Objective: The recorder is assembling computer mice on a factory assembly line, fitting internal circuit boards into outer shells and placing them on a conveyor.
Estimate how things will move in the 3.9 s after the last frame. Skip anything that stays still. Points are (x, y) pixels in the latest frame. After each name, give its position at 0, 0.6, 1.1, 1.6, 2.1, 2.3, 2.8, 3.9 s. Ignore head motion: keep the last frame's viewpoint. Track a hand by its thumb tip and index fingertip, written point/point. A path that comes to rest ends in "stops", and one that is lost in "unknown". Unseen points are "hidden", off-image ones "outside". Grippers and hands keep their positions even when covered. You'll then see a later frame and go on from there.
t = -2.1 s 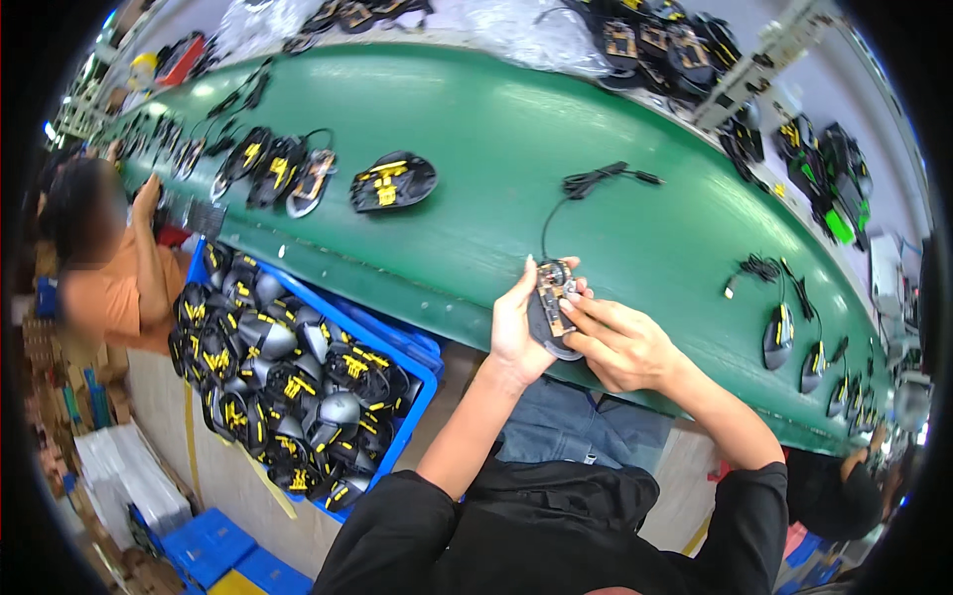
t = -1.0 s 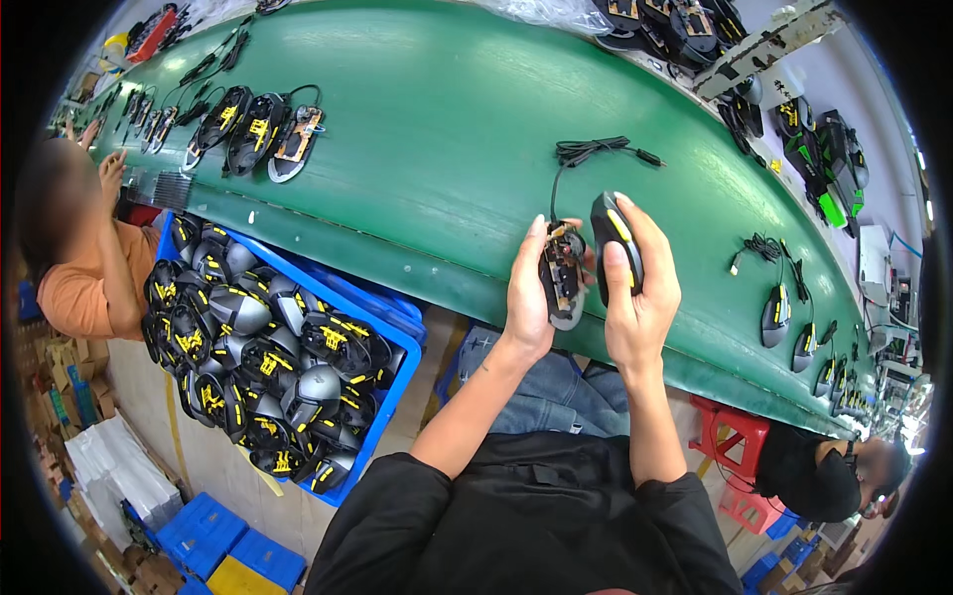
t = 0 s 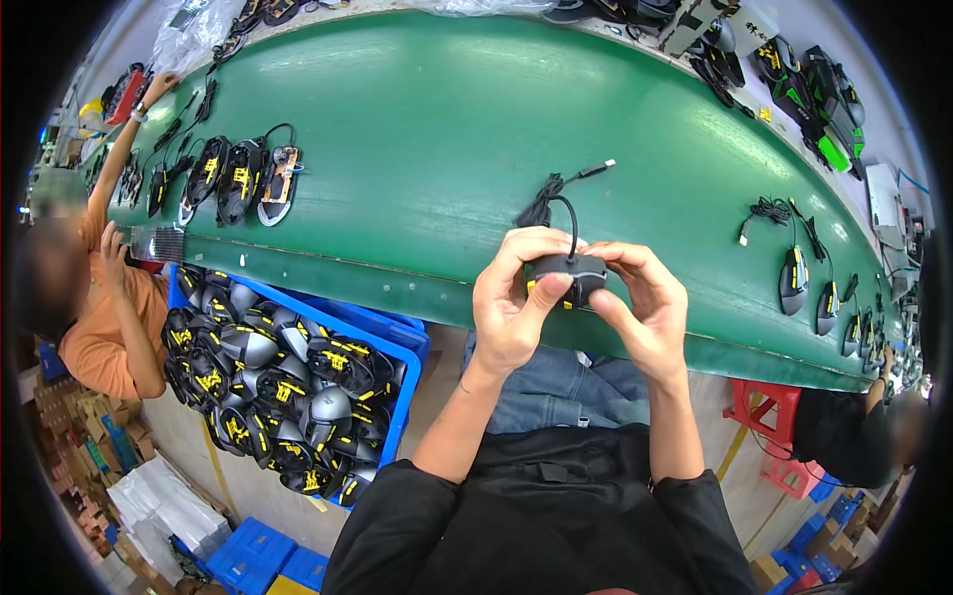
grey and yellow mouse shell: (567, 286) (632, 238) (715, 220) stops
wired mouse base with circuit board: hidden hidden outside outside outside hidden (518, 198) (507, 257)
left hand: (574, 285)/(568, 248) (615, 287)/(595, 263) (561, 247)/(556, 255) (565, 244)/(565, 251) (538, 239)/(540, 251) (561, 209)/(563, 210) (469, 166)/(533, 143) (472, 214)/(528, 193)
right hand: (582, 301)/(593, 249) (664, 185)/(645, 229) (692, 75)/(693, 60) outside outside unknown

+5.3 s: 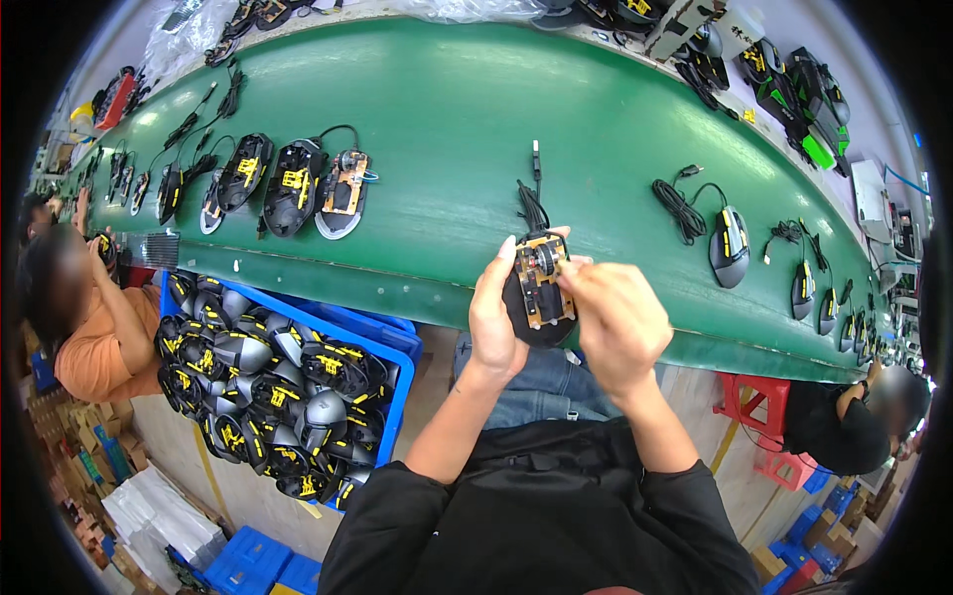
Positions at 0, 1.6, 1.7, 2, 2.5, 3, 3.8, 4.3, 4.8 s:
wired mouse base with circuit board: (542, 287) (530, 260) (530, 262) (516, 268) (520, 245) (542, 247) (524, 251) (537, 264) (539, 254)
grey and yellow mouse shell: hidden hidden hidden hidden hidden hidden outside outside (629, 240)
clear curved plastic strip: hidden hidden hidden outside (572, 277) (571, 301) (533, 307) (546, 313) (547, 307)
left hand: (501, 240)/(562, 229) (496, 228)/(544, 213) (493, 231)/(542, 215) (486, 258)/(503, 220) (534, 283)/(491, 215) (554, 294)/(492, 211) (477, 208)/(540, 186) (497, 216)/(562, 207) (519, 213)/(559, 195)
right hand: (570, 288)/(570, 266) outside outside outside (567, 290)/(581, 255) (586, 274)/(581, 263) (566, 285)/(567, 284) outside (694, 177)/(679, 194)

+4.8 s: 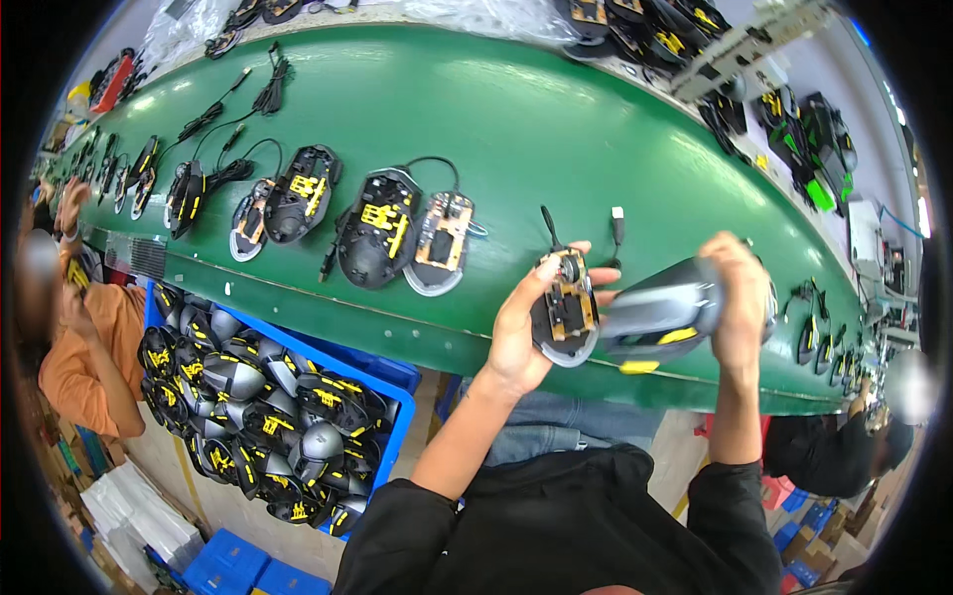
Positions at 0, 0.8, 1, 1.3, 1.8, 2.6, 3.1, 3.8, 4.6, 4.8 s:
wired mouse base with circuit board: (566, 305) (577, 329) (571, 324) (578, 328) (591, 328) (617, 357) hidden hidden hidden hidden
grey and yellow mouse shell: (670, 312) (704, 349) (630, 350) (620, 349) (617, 364) (650, 377) (654, 361) (723, 309) (748, 345) (748, 345)
clear curved plastic strip: (570, 358) (579, 378) hidden hidden hidden hidden hidden hidden hidden hidden
grey and yellow mouse shell: (378, 228) (378, 228) (378, 228) (378, 228) (378, 228) (378, 228) (378, 228) (378, 228) (425, 221) (425, 240)
left hand: (553, 264)/(588, 246) (553, 280)/(610, 271) (554, 283)/(600, 258) (563, 308)/(594, 264) (569, 332)/(580, 305) (555, 340)/(586, 311) (623, 415)/(618, 296) (573, 318)/(578, 274) (438, 215)/(394, 188) (423, 218)/(386, 197)
right hand: (722, 244)/(704, 258) (674, 318)/(691, 275) (586, 332)/(622, 282) (569, 345)/(624, 281) (587, 368)/(610, 317) (595, 394)/(636, 353) (635, 357)/(631, 339) (746, 269)/(721, 290) (503, 234)/(512, 193) (506, 242)/(529, 190)

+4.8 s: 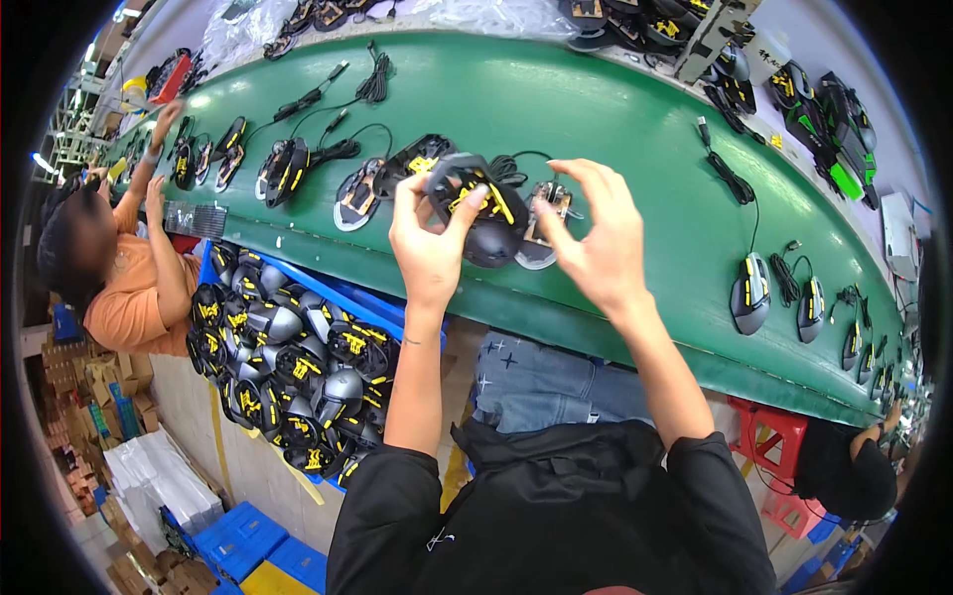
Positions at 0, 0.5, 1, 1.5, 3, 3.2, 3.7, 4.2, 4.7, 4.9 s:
wired mouse base with circuit board: (545, 223) (545, 223) (580, 242) (587, 274) (592, 267) (590, 271) (592, 272) (587, 267) (631, 285) (649, 271)
grey and yellow mouse shell: (476, 208) (674, 231) (691, 236) (691, 236) (703, 257) (707, 256) (609, 270) (604, 268) (614, 314) (615, 300)
left hand: (475, 188)/(446, 172) (572, 231)/(541, 213) (588, 261)/(564, 236) (549, 228)/(610, 238) (552, 227)/(606, 230) (558, 229)/(610, 235) (560, 230)/(615, 221) (608, 263)/(603, 235) (613, 318)/(618, 294) (619, 342)/(607, 266)
right hand: (542, 209)/(559, 167) (672, 228)/(685, 217) (598, 231)/(594, 228) (610, 260)/(620, 238) (706, 235)/(723, 225) (700, 240)/(738, 222) (595, 288)/(612, 245) (595, 309)/(615, 249) (612, 330)/(634, 296) (631, 304)/(642, 285)

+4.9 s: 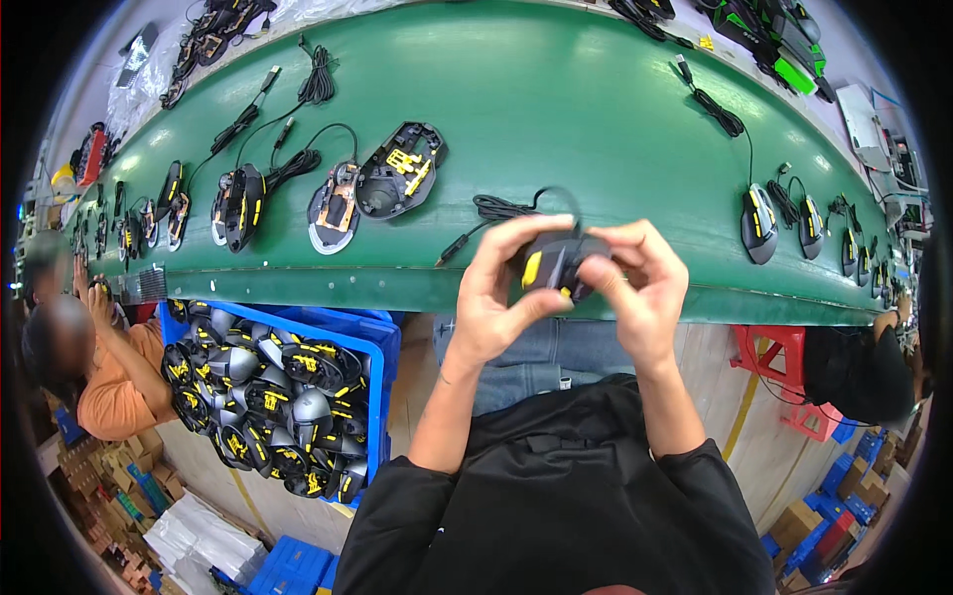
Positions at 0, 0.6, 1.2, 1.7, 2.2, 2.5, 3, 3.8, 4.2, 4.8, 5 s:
grey and yellow mouse shell: (557, 266) (669, 190) (700, 215) stops
wired mouse base with circuit board: (334, 207) (334, 207) (369, 202) (413, 268) (422, 264) (428, 265) (424, 261) (422, 269) (435, 263) (452, 255) (460, 253)
grey and yellow mouse shell: (399, 171) (399, 171) (420, 161) (488, 118) (488, 118) (488, 118) (539, 143) (492, 238) (455, 211) (509, 219) (528, 201)
left hand: (575, 312)/(542, 224) (655, 256)/(630, 182) (403, 206)/(344, 190) (448, 250)/(441, 228) (413, 241)/(462, 202) (411, 228)/(458, 197) (413, 218)/(460, 191) (423, 234)/(459, 185) (399, 185)/(445, 164) (443, 206)/(474, 174) (440, 204)/(471, 174)
right hand: (581, 263)/(591, 237) (723, 145)/(698, 173) (416, 184)/(425, 126) (479, 222)/(473, 211) (481, 281)/(465, 258) (498, 187)/(512, 148) (534, 146)/(556, 96) (472, 261)/(459, 195) (518, 235)/(527, 169) (480, 261)/(491, 187) (495, 234)/(501, 171)

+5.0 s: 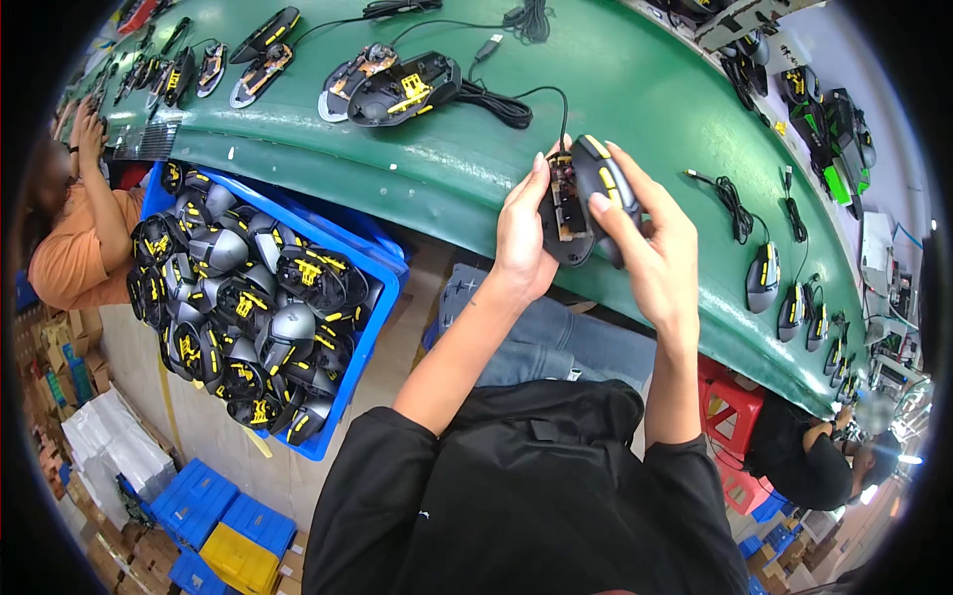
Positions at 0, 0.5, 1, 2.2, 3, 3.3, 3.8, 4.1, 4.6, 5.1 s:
wired mouse base with circuit board: (564, 208) (554, 212) (565, 210) (573, 205) (598, 196) (614, 206) (619, 218) (616, 211) stops
grey and yellow mouse shell: (605, 193) (683, 207) stops
clear curved plastic strip: hidden hidden hidden outside (600, 248) (626, 263) (624, 271) (616, 261) (623, 270) (627, 265)
left hand: (535, 155)/(573, 143) (541, 164)/(577, 151) (561, 176)/(585, 166) (540, 173)/(578, 159) (615, 233)/(566, 151) (617, 241)/(579, 161) (621, 251)/(587, 170) (614, 238)/(585, 165) (597, 217)/(568, 156) (634, 256)/(588, 165)
right hand: (599, 206)/(618, 153) (607, 57)/(627, 21) outside outside (615, 254)/(650, 214) (642, 256)/(667, 227) (646, 254)/(678, 227) (631, 254)/(659, 229) (642, 261)/(672, 246) (642, 255)/(650, 238)

